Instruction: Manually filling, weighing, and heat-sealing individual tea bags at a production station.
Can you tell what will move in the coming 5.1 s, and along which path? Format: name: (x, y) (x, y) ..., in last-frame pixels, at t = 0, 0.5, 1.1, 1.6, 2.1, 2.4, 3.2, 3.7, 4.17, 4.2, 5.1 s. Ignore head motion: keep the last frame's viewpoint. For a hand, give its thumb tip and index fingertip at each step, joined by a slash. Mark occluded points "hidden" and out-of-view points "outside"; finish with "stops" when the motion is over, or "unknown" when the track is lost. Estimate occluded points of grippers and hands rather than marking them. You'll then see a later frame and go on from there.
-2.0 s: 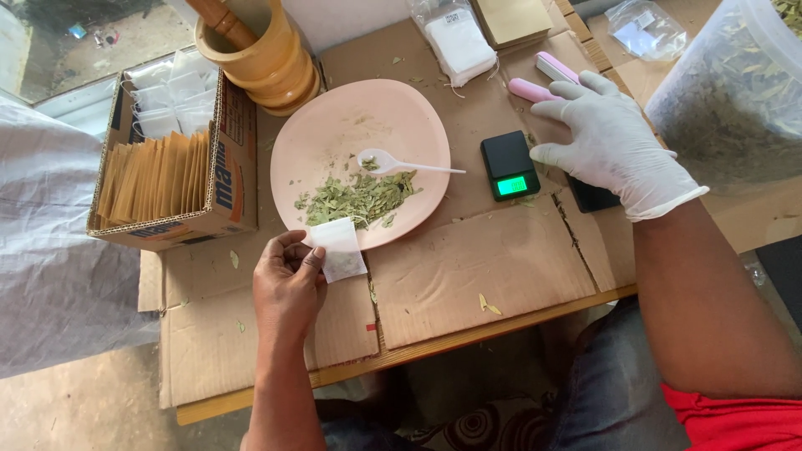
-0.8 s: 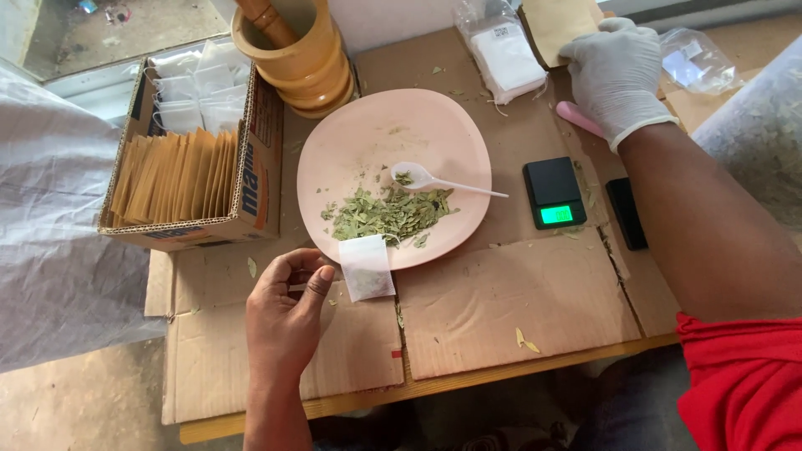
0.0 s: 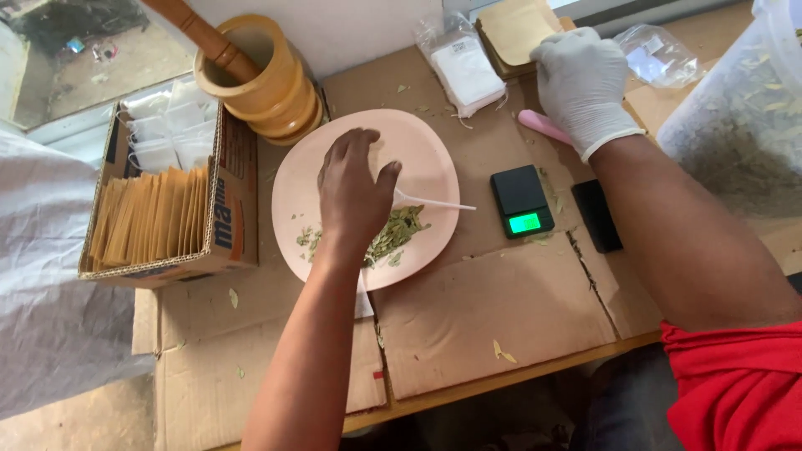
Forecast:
kraft paper pouch: (518, 30) (483, 58) (355, 188) (306, 241) (312, 224) (320, 218) (319, 203) (329, 186) (330, 184) (330, 184) (330, 196)
left hand: (392, 165)/(378, 137) (447, 106)/(436, 60) (352, 177)/(342, 158) (317, 226)/(286, 197) (337, 215)/(304, 182) (327, 203)/(294, 186) (336, 203)/(303, 172) (333, 204)/(328, 184) (337, 205)/(341, 196) (338, 206)/(341, 196) (331, 206)/(339, 205)
right hand: (551, 66)/(542, 65) (527, 47)/(517, 42) (385, 176)/(366, 165) (345, 227)/(337, 201) (348, 216)/(343, 189) (357, 208)/(356, 180) (345, 229)/(335, 189) (345, 227)/(343, 184) (346, 223)/(343, 184) (346, 222)/(343, 185) (350, 221)/(343, 191)

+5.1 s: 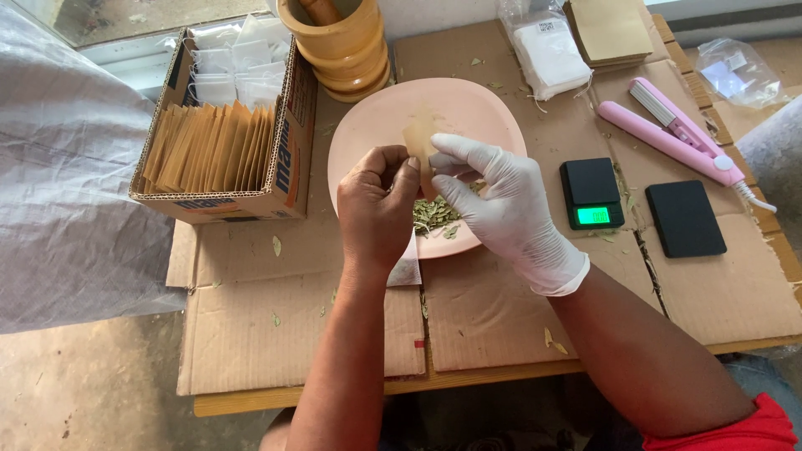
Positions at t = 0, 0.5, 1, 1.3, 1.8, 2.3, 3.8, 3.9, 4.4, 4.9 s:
kraft paper pouch: (421, 145) (423, 140) (425, 140) (425, 142) (424, 144) (425, 145) (386, 151) (388, 151) (409, 178) (410, 182)
left hand: (412, 159)/(417, 160) (416, 157)/(423, 160) (428, 159)/(431, 162) (423, 161)/(426, 159) (425, 165)/(424, 159) (428, 164)/(426, 157) (441, 177)/(436, 182) (444, 173)/(439, 177) (395, 154)/(387, 143) (402, 163)/(396, 161)
right hand: (430, 177)/(431, 143) (426, 178)/(434, 140) (422, 185)/(433, 137) (425, 184)/(431, 142) (424, 187)/(432, 143) (424, 187)/(432, 143) (451, 172)/(434, 142) (450, 171)/(435, 143) (446, 176)/(436, 136) (438, 173)/(436, 168)

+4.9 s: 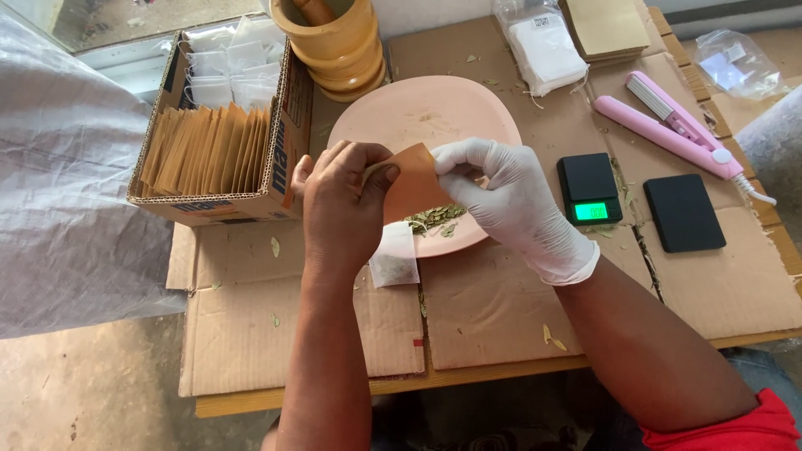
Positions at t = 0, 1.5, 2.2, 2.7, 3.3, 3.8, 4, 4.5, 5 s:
kraft paper pouch: (406, 182) (425, 164) (425, 172) (413, 167) (405, 167) (399, 147) (394, 162) (363, 187) (344, 185)
left hand: (397, 162)/(392, 161) (425, 165)/(415, 159) (404, 169)/(405, 167) (370, 165)/(375, 152) (358, 147)/(356, 139) (339, 165)/(332, 109) (351, 161)/(323, 101) (309, 167)/(290, 123) (276, 163)/(272, 137)
right hand: (434, 172)/(431, 167) (421, 191)/(417, 166) (416, 197)/(409, 169) (430, 180)/(422, 152) (417, 200)/(406, 173) (398, 233)/(385, 168) (411, 244)/(397, 196) (399, 220)/(386, 194) (393, 223)/(380, 189)

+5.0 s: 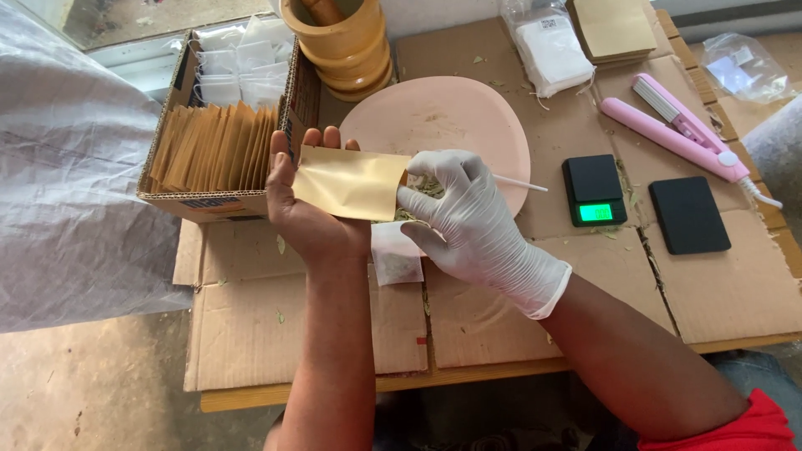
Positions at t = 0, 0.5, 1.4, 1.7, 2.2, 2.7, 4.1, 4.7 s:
kraft paper pouch: (351, 183) (357, 184) (359, 184) (357, 184) (381, 180) (391, 179) (385, 185) (404, 195)
left hand: (284, 160)/(281, 135) (287, 162)/(294, 148) (276, 174)/(297, 154) (272, 174)/(299, 144) (299, 154)/(337, 123) (314, 152)/(348, 118) (317, 153)/(336, 121) (369, 243)/(401, 134)
right hand: (399, 221)/(387, 187) (402, 213)/(395, 186) (402, 211)/(391, 189) (401, 218)/(397, 202) (415, 226)/(407, 204) (412, 213)/(406, 158) (398, 242)/(382, 202) (453, 210)/(457, 232)

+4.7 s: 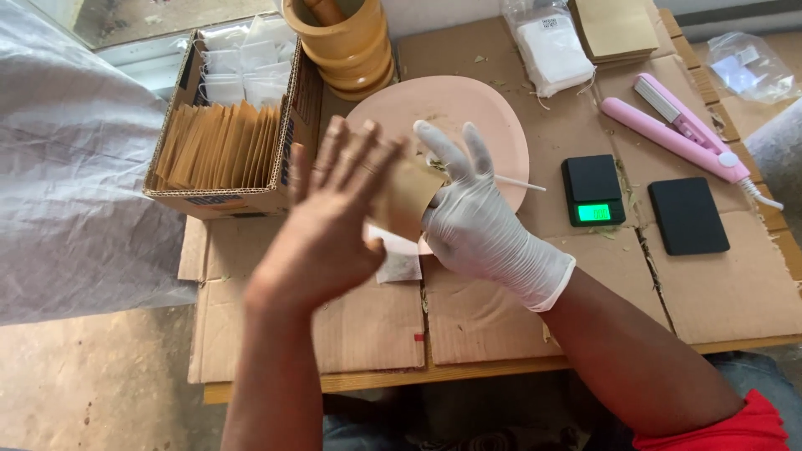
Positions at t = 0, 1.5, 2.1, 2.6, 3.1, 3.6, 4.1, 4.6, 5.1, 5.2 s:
filled white tea bag: (397, 257) (397, 257) (394, 261) (397, 251) (457, 201) (458, 207) (458, 208) (454, 209) (447, 219) (450, 221)
kraft paper pouch: (403, 195) (351, 217) (344, 217) (350, 215) (392, 213) (408, 216) (409, 216) (410, 216) (413, 216) (417, 218)
left hand: (368, 242)/(400, 135) (362, 234)/(345, 174) (351, 237)/(334, 174) (356, 235)/(339, 174) (393, 236)/(381, 172) (403, 246)/(399, 175) (417, 258)/(399, 175) (423, 260)/(399, 174) (416, 256)/(401, 176) (418, 255)/(406, 176)
right hand: (452, 210)/(456, 232) (389, 244)/(379, 211) (384, 247)/(368, 210) (401, 240)/(386, 222) (466, 173)/(476, 163) (470, 177)/(478, 173) (477, 176)/(488, 177) (465, 179)/(481, 182) (445, 206)/(461, 204) (447, 208)/(462, 202)

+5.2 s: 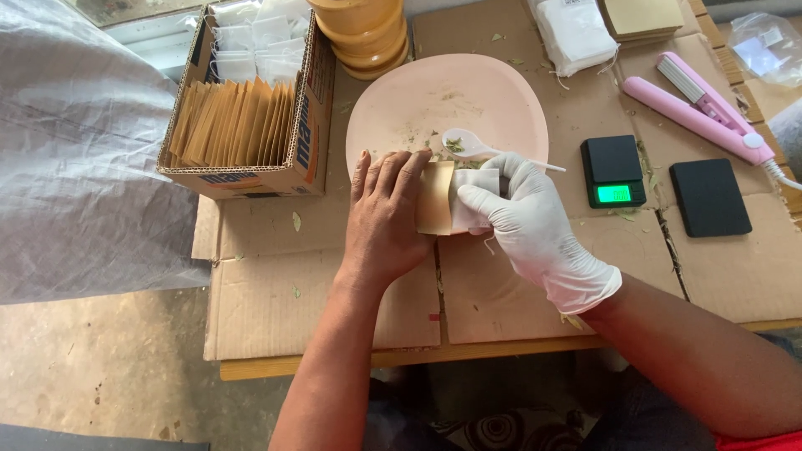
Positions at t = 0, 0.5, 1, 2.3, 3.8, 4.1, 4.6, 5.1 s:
left hand: (433, 235)/(424, 153) (433, 236)/(430, 155) (424, 236)/(430, 153) (434, 245)/(449, 175) (407, 195)/(426, 178) (404, 195)/(429, 182) (397, 193)/(423, 181) (396, 195)/(427, 185)
right hand: (465, 186)/(480, 181) (451, 194)/(467, 187) (456, 187)/(467, 183) (439, 211)/(435, 205) (456, 202)/(475, 211) (452, 212)/(472, 217) (440, 224)/(448, 200) (448, 252)/(458, 218)

